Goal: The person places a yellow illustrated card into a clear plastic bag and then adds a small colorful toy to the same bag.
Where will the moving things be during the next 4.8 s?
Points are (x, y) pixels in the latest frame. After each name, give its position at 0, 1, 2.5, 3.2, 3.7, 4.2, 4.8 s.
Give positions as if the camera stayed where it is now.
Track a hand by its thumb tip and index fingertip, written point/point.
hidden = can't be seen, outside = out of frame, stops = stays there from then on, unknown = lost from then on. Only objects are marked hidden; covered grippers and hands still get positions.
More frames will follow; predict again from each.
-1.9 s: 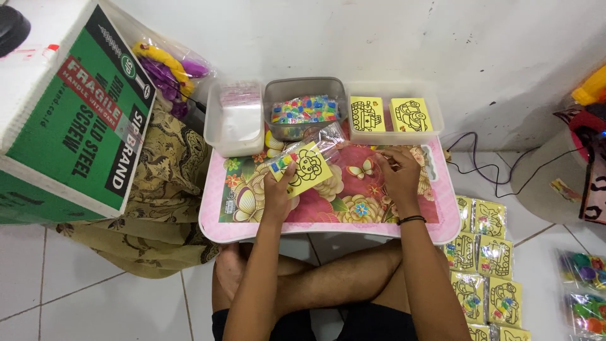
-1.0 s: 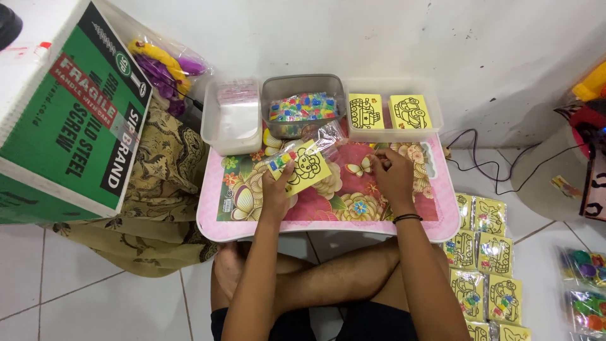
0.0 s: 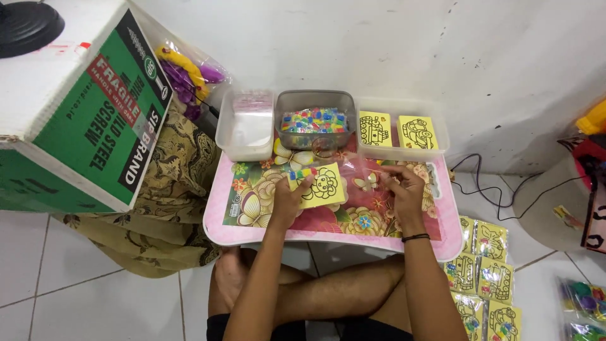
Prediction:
clear plastic bag with yellow illustrated card and colorful toy: (320, 185) (319, 186) (320, 184) (321, 186) (321, 187) (319, 182) (336, 174)
left hand: (312, 178)/(309, 179) (312, 178)/(311, 181) (321, 188)/(313, 179) (320, 187)/(314, 179) (321, 188)/(315, 178) (320, 185)/(312, 177) (318, 182)/(322, 180)
right hand: (381, 175)/(382, 168) (344, 183)/(344, 179) (342, 185)/(343, 179) (346, 189)/(340, 185) (345, 191)/(338, 185) (394, 168)/(365, 153) (358, 173)/(389, 146)

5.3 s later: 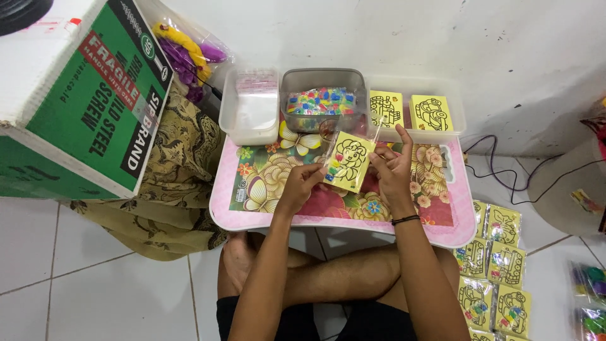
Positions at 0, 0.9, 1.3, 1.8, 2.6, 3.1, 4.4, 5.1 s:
clear plastic bag with yellow illustrated card and colorful toy: (349, 160) (347, 155) (348, 154) (348, 154) (351, 152) (349, 153) (343, 172) (342, 178)
left hand: (325, 172)/(331, 172) (328, 170)/(329, 168) (326, 168)/(328, 157) (323, 175)/(320, 152) (328, 176)/(323, 150) (328, 177)/(322, 151) (324, 169)/(312, 144) (327, 172)/(314, 145)
right hand: (372, 153)/(400, 127) (364, 161)/(387, 127) (366, 160)/(387, 130) (366, 159)/(386, 130) (367, 157)/(386, 130) (366, 160)/(385, 131) (362, 165)/(380, 132) (361, 167)/(374, 134)

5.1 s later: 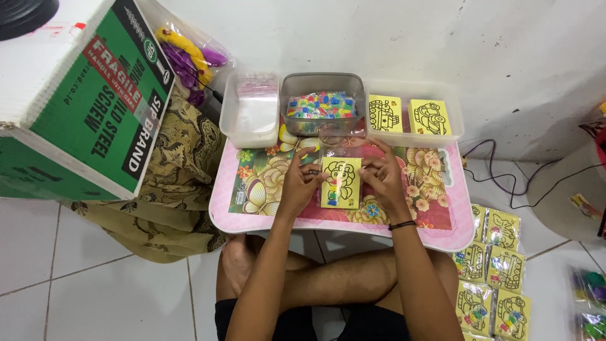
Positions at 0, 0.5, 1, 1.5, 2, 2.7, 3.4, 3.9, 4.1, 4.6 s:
left hand: (326, 175)/(314, 148) (336, 187)/(316, 142) (337, 182)/(316, 138) (333, 185)/(317, 138) (342, 180)/(318, 137) (329, 169)/(309, 140) (321, 168)/(322, 156) (317, 164)/(322, 160) (316, 163)/(321, 162) (319, 163)/(322, 167)
right hand: (360, 170)/(373, 138) (358, 171)/(367, 139) (348, 180)/(355, 142) (349, 187)/(351, 144) (347, 189)/(348, 146) (353, 176)/(360, 137) (356, 168)/(353, 157) (356, 168)/(357, 161) stops

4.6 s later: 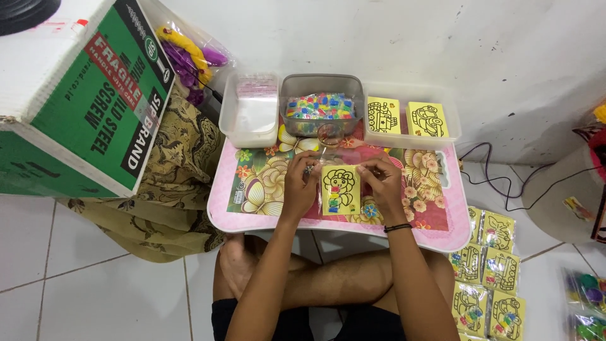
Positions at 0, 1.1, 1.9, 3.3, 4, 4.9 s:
left hand: (320, 164)/(323, 168) (320, 167)/(323, 172) (317, 167)/(319, 167) (339, 179)/(334, 176) (330, 179)/(329, 167) (326, 172)/(328, 164)
right hand: (359, 167)/(359, 167) (361, 167)/(359, 167) (367, 164)/(363, 165) (343, 174)/(345, 167) (352, 174)/(359, 168) (359, 171)/(366, 161)

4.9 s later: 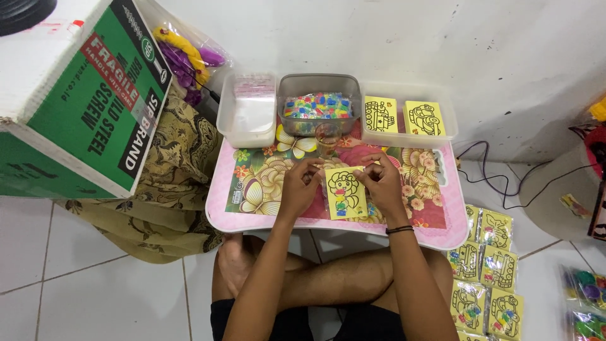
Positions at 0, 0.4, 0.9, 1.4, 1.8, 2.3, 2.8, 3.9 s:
left hand: (323, 173)/(324, 164) (320, 171)/(324, 163) (331, 173)/(324, 152) (338, 195)/(335, 152) (338, 193)/(335, 151) stops
right hand: (355, 171)/(363, 161) (363, 168)/(363, 160) (366, 165)/(365, 159) (367, 162)/(366, 159) (365, 164)/(365, 159) stops

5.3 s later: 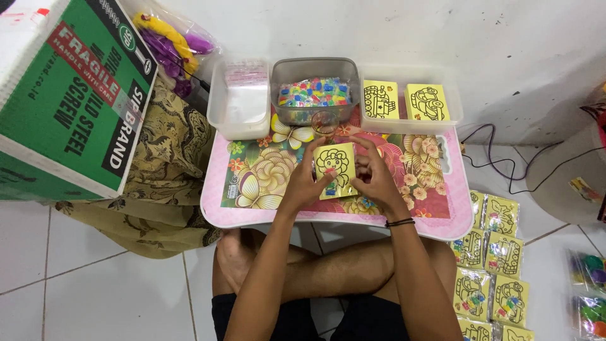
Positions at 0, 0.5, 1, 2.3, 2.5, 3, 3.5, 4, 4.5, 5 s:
right hand: (349, 180)/(349, 137) (347, 186)/(346, 139) (348, 188)/(344, 140) (340, 168)/(350, 128) (343, 171)/(352, 130) (340, 170)/(353, 128) (344, 181)/(351, 133) (348, 183)/(347, 134) (347, 187)/(344, 135) (351, 164)/(356, 132)

